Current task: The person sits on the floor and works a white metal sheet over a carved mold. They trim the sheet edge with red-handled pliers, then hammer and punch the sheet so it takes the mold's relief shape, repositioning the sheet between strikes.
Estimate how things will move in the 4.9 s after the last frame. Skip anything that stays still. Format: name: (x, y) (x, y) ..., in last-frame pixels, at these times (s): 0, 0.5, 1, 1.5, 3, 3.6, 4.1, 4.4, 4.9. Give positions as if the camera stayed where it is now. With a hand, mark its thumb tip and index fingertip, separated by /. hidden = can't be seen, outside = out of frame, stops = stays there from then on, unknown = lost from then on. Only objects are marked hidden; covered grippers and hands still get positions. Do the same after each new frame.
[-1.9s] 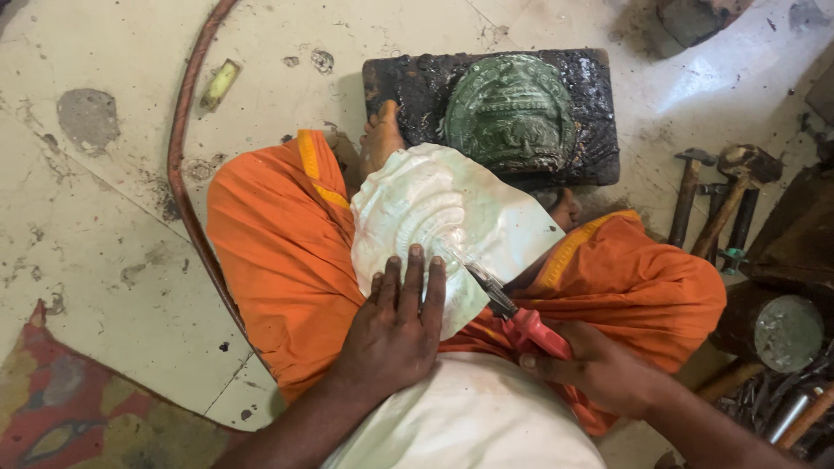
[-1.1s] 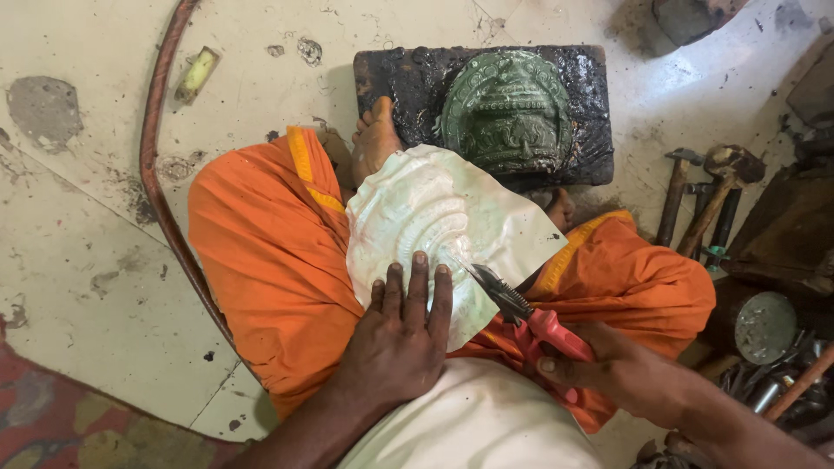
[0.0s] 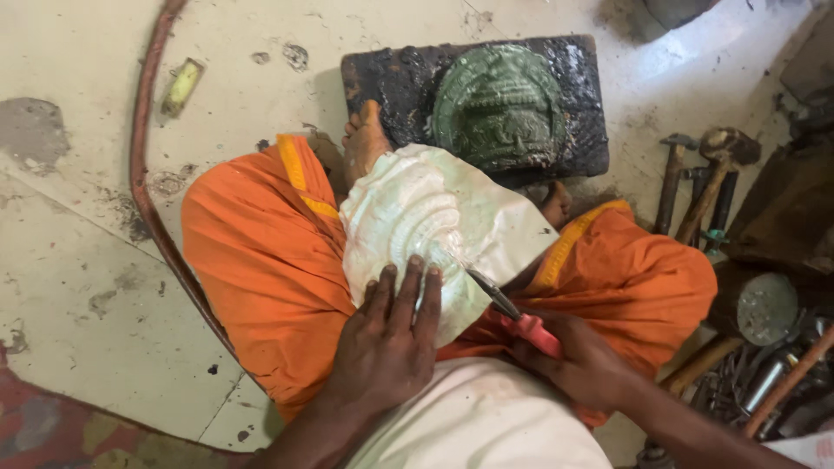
red-handled pliers: (521, 324) (533, 328) (514, 309) (510, 319) (497, 342) (494, 329) (491, 339) (489, 345) (490, 351)
left hand: (423, 323)/(428, 268) (424, 327)/(429, 268) (431, 334)/(431, 279) (435, 341)/(433, 284) (429, 342)/(431, 292) (419, 350)/(423, 293) (422, 348)/(425, 296) (423, 336)/(428, 294) (423, 335)/(430, 295)
right hand: (519, 352)/(519, 336) (539, 373)/(552, 381) (515, 337)/(517, 342) (506, 342)/(516, 362) (492, 376)/(496, 356) (491, 370)/(485, 358) (479, 374)/(476, 362) (479, 380)/(474, 361) (483, 384)/(479, 362)

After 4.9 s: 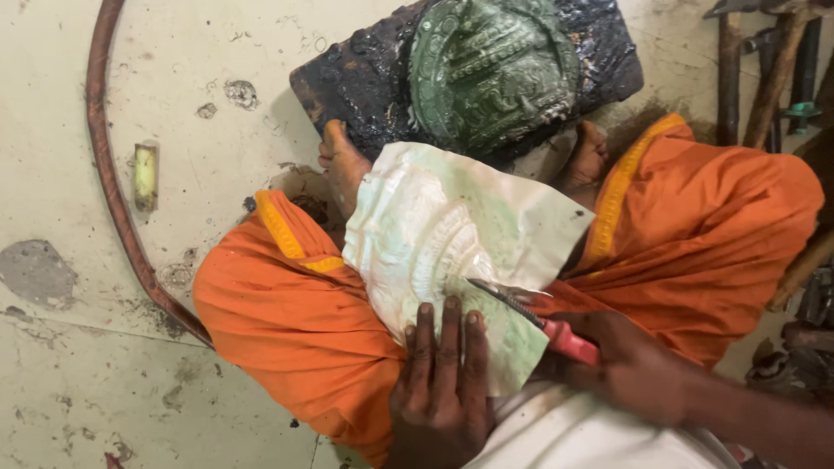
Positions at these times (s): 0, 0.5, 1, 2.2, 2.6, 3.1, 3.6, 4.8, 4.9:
white embossed metal sheet: (456, 253) (498, 255) (549, 96) (714, 322) (601, 302) (556, 206) (552, 213) (546, 263) (554, 265)
red-handled pliers: (553, 334) (558, 308) (527, 255) (684, 313) stops
small pointed metal scrap: hidden hidden hidden (712, 238) outside (714, 228) (740, 268) (721, 234) (737, 225)
left hand: (475, 357)/(468, 312) (479, 346)/(478, 305) (449, 235)/(456, 181) (572, 390)/(615, 337) (451, 306)/(495, 256) (422, 165)/(415, 118) (416, 174)/(391, 122) (430, 218)/(381, 143) (434, 225)/(393, 146)
right hand: (555, 372)/(544, 342) (586, 369)/(581, 350) (542, 330)/(525, 314) (721, 223)/(701, 221) outside (733, 242)/(736, 217) (766, 255)/(766, 235) (760, 235)/(754, 210) (771, 229)/(767, 206)

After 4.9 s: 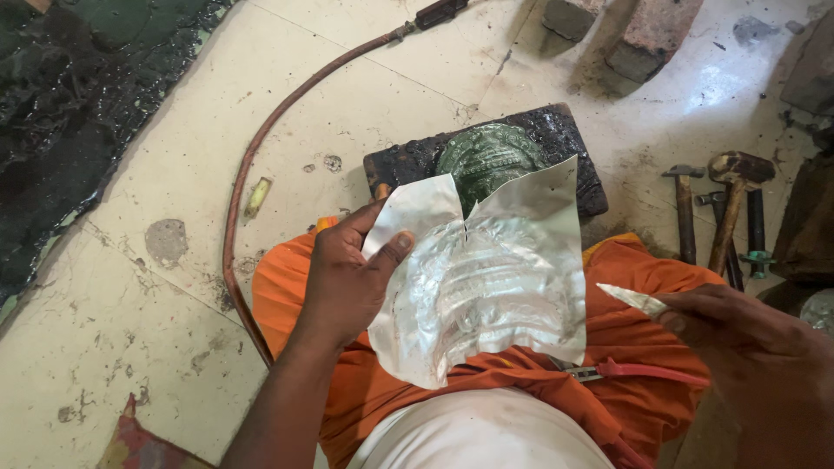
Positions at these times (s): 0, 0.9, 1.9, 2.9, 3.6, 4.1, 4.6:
white embossed metal sheet: (480, 276) (359, 189) (408, 174) (485, 160) (487, 168) stops
small pointed metal scrap: (636, 301) (726, 252) (653, 236) stops
left hand: (413, 236)/(403, 193) (291, 196)/(287, 180) (345, 168)/(342, 142) (493, 209)/(479, 167) (458, 225)/(441, 178) (330, 310)/(315, 258) (254, 302)/(229, 258)
right hand: (675, 318)/(672, 300) (747, 263)/(748, 257) (462, 318)/(462, 240) (516, 195)/(533, 162) (536, 241)/(548, 202) (549, 384)/(546, 368) (607, 416)/(615, 386)

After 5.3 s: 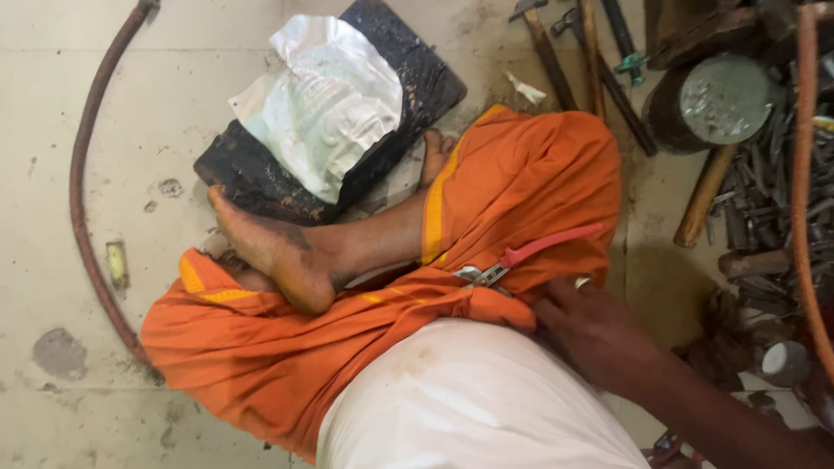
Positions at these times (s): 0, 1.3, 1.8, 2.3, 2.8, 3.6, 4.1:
white embossed metal sheet: (322, 104) (322, 104) (322, 104) (322, 106) (292, 104) stops
small wooden-handled hammer: (547, 55) (542, 41) (479, 13) (447, 52) (441, 56) (421, 84) (470, 35)
black block with green carved mold: (331, 120) (331, 120) (331, 120) (321, 127) (319, 123) (289, 122) (268, 134)
left hand: (115, 346)/(67, 334) (220, 311)/(168, 304) (341, 144)/(265, 117) (339, 151)/(262, 120) (279, 143)/(202, 116) (172, 109)/(91, 99) (120, 138)/(75, 140)
right hand: (544, 335)/(532, 302) (550, 89)/(558, 59) (472, 34)/(470, 30) (440, 83)/(445, 72) (427, 85)/(430, 74) (419, 106)/(414, 100) (472, 62)/(476, 18)

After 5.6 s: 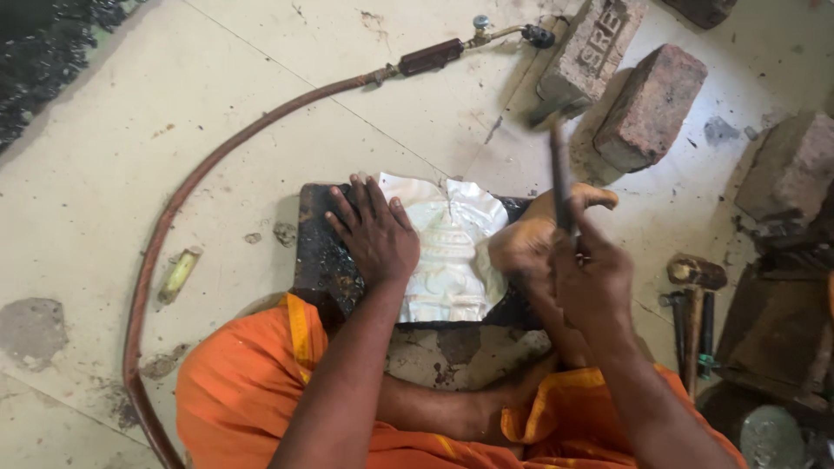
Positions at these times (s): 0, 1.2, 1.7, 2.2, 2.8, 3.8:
small wooden-handled hammer: (563, 195) (566, 206) (549, 209) (526, 221) (506, 206) (484, 238)
right hand: (550, 247)/(556, 226) (560, 276)/(561, 239) (558, 287)/(546, 254) (542, 291)/(538, 264) (542, 259)/(534, 225) (515, 293)/(511, 251)

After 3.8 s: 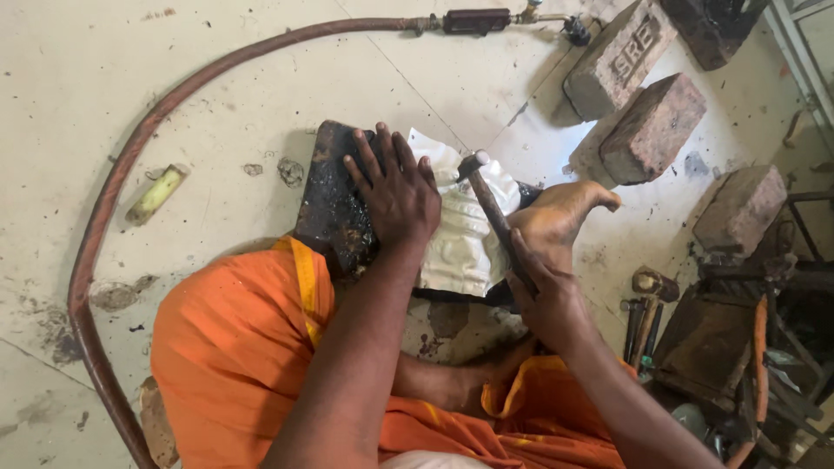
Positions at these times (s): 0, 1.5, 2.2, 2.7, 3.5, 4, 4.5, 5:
small wooden-handled hammer: (495, 219) (500, 222) (492, 220) (555, 259) (515, 248) (537, 202) (523, 283) (450, 352)
right hand: (516, 278)/(519, 236) (515, 274)/(518, 240) (509, 272)/(511, 244) (528, 287)/(544, 251) (494, 282)/(509, 254) (532, 244)/(541, 218) (538, 305)/(530, 274) (521, 251)/(516, 228)

